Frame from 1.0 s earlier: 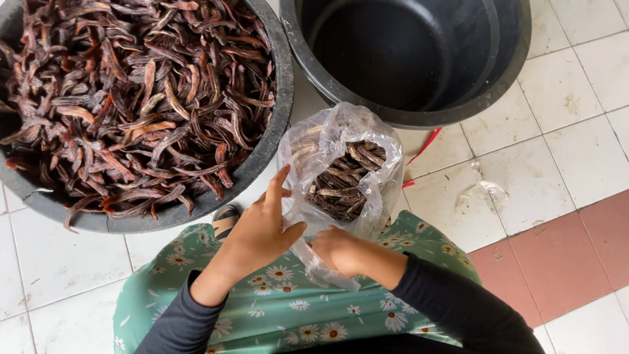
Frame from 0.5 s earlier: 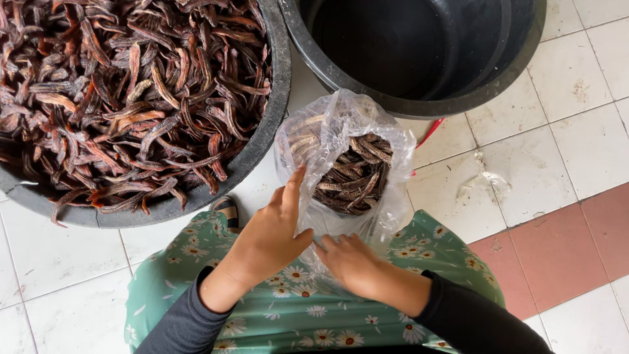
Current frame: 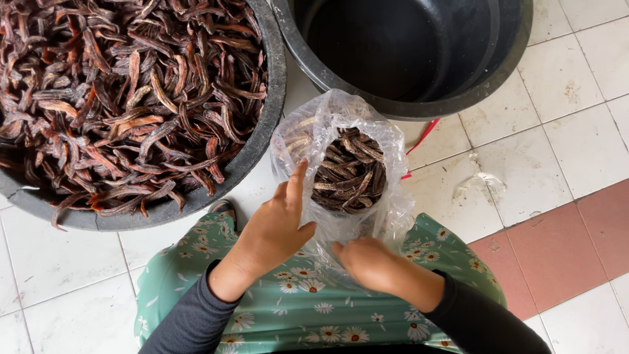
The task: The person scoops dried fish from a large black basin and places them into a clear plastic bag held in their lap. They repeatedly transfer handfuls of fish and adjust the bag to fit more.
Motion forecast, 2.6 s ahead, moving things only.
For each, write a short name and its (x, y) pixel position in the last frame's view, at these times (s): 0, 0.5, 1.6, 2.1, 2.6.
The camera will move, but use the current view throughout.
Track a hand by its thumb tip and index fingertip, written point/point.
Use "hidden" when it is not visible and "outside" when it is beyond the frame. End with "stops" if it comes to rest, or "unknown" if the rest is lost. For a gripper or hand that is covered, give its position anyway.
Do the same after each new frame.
clear plastic bag of dried fish: (341, 177) (350, 171) (350, 164) stops
left hand: (313, 227)/(298, 160) (355, 214)/(368, 191) (293, 153)/(308, 114) (297, 125)/(301, 112) (291, 124)/(296, 111)
right hand: (347, 260)/(345, 251) (397, 217)/(391, 201) (335, 164)/(332, 126) (303, 129)/(303, 107) (309, 159)/(309, 127)

